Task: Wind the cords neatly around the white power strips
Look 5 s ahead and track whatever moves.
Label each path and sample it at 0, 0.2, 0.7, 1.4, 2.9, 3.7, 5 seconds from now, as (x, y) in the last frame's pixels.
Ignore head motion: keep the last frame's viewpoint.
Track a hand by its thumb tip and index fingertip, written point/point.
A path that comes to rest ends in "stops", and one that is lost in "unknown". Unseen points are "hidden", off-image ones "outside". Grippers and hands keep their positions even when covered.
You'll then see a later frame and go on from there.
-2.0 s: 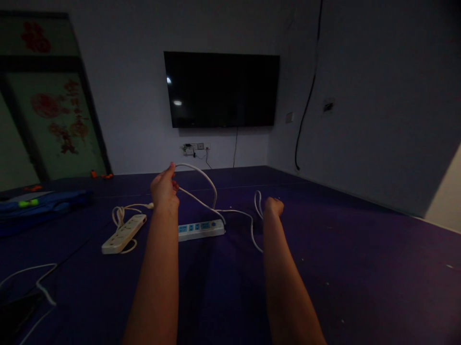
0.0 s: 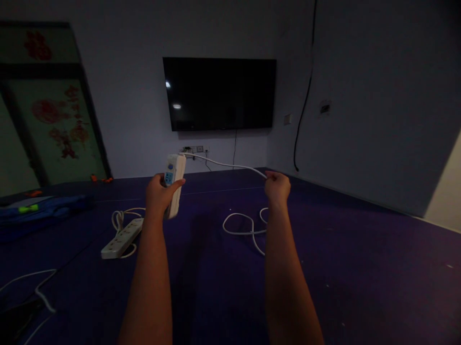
white power strip with blue sockets and cord: (174, 182) (177, 174) (188, 172) (188, 174) (200, 204) (196, 176) (190, 187)
left hand: (184, 182)/(172, 181) (187, 174)/(174, 170) (198, 180)/(187, 166) (198, 180)/(186, 166) (200, 217)/(212, 203) (209, 187)/(203, 167) (197, 191)/(200, 177)
right hand: (267, 178)/(262, 175) (251, 191)/(247, 190) (226, 169)/(223, 158) (212, 190)/(213, 198) (215, 200)/(214, 185) (217, 177)/(216, 187) (212, 183)/(215, 191)

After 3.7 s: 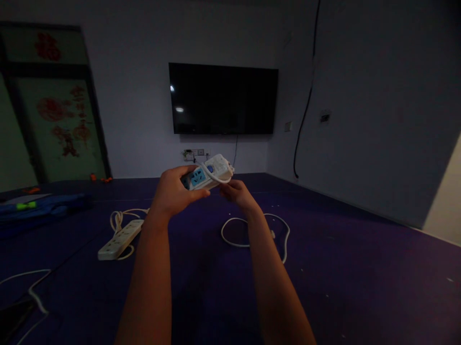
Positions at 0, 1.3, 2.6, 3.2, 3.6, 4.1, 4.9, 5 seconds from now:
white power strip with blue sockets and cord: (197, 180) (191, 191) (212, 200) (225, 199) (217, 179) (210, 179) (183, 183) (177, 185)
left hand: (210, 192)/(204, 172) (197, 195)/(200, 181) (212, 209)/(227, 197) (232, 215)/(238, 197) (228, 191)/(222, 174) (218, 185)/(210, 166) (193, 185)/(178, 167) (187, 186)/(172, 169)
right hand: (218, 182)/(216, 192) (213, 187)/(215, 196) (227, 182)/(231, 190) (235, 178)/(233, 186) (223, 178)/(225, 184) (219, 183)/(217, 186) (207, 200)/(213, 207) (207, 202)/(213, 209)

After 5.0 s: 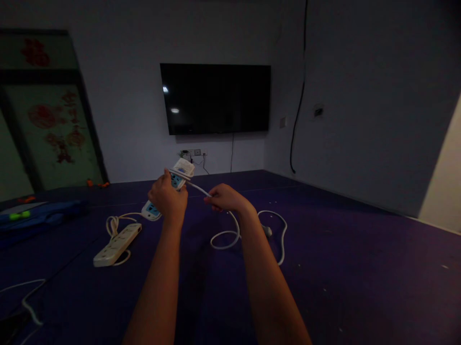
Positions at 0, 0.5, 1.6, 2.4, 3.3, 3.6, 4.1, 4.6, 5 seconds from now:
white power strip with blue sockets and cord: (172, 186) (186, 189) (200, 199) (213, 203) (221, 204) (222, 206) (220, 199) (220, 196) (210, 188)
left hand: (183, 187)/(167, 169) (193, 194)/(189, 173) (200, 207)/(210, 203) (230, 224)/(219, 205) (236, 227)/(231, 173) (236, 229)/(236, 177) (237, 222)/(232, 179) (237, 217)/(225, 190) (226, 203)/(211, 181)
right hand: (204, 201)/(210, 208) (207, 187)/(209, 192) (211, 189)/(217, 189) (221, 181)/(226, 182) (232, 182)/(236, 187) (230, 186)/(232, 188) (232, 182)/(228, 185) (227, 186)/(216, 182) (218, 177)/(212, 171)

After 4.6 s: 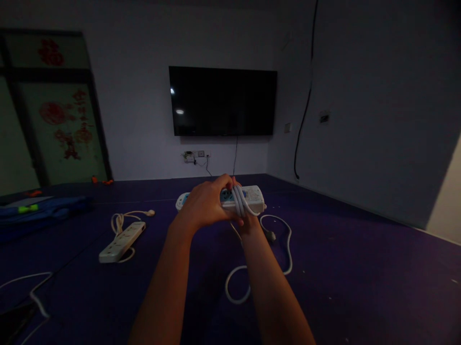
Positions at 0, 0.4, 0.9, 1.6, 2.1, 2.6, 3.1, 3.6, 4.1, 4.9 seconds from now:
white power strip with blue sockets and cord: (225, 199) (216, 191) (195, 177) (168, 187) (185, 192) (189, 197) (191, 195) (192, 196) (200, 204) (205, 212)
left hand: (242, 220)/(231, 194) (231, 206)/(217, 184) (207, 186)/(188, 174) (184, 185)/(163, 184) (197, 187)/(184, 189) (201, 193)/(191, 190) (204, 194)/(191, 189) (198, 206)/(194, 189) (202, 216)/(210, 199) (213, 229)/(217, 194)
right hand: (232, 190)/(221, 185) (223, 180)/(217, 174) (203, 187)/(204, 190) (200, 198)/(198, 202) (215, 181)/(209, 186) (222, 172)/(216, 176) (214, 174)/(209, 179) (209, 184)/(205, 187) (214, 192)/(221, 190) (213, 199)/(212, 193)

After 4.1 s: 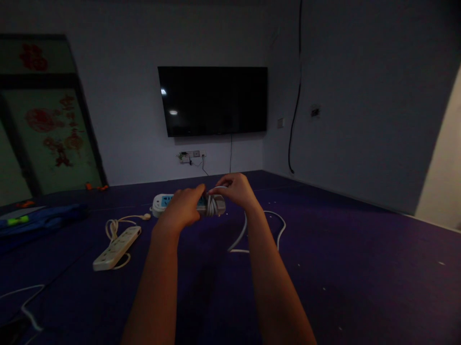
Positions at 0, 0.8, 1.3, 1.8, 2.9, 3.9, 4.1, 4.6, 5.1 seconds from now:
white power strip with blue sockets and cord: (194, 204) (199, 212) (206, 215) (194, 202) (170, 181) (185, 187) (185, 186) (189, 189) (191, 198)
left hand: (197, 216)/(204, 198) (207, 228)/(211, 193) (214, 236)/(223, 188) (207, 218)/(206, 185) (180, 180)/(169, 179) (195, 187)/(190, 186) (195, 190)/(190, 180) (195, 198)/(190, 180) (207, 207)/(198, 188)
right hand: (208, 191)/(215, 189) (206, 198)/(206, 193) (211, 199)/(209, 199) (205, 193)/(208, 200) (196, 195)/(192, 197) (204, 182)/(198, 185) (205, 181)/(199, 183) (205, 185)/(201, 187) (207, 191)/(204, 189)

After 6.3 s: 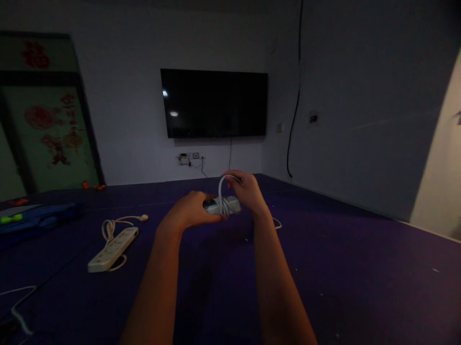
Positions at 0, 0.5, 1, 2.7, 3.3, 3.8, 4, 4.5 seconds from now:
white power strip with blue sockets and cord: (210, 207) (213, 215) (215, 216) (206, 186) (185, 175) (187, 179) (190, 179) (193, 178)
left hand: (224, 219)/(220, 209) (227, 227)/(219, 219) (229, 234)/(218, 185) (223, 197)/(213, 174) (199, 172)/(190, 176) (201, 175)/(189, 173) (200, 172)/(194, 174) (192, 166)/(196, 171)
right hand: (226, 176)/(220, 178) (222, 179)/(217, 182) (221, 185)/(216, 185) (214, 187)/(214, 191) (202, 188)/(204, 199) (198, 184)/(203, 198) (199, 178)/(202, 193) (204, 173)/(206, 185)

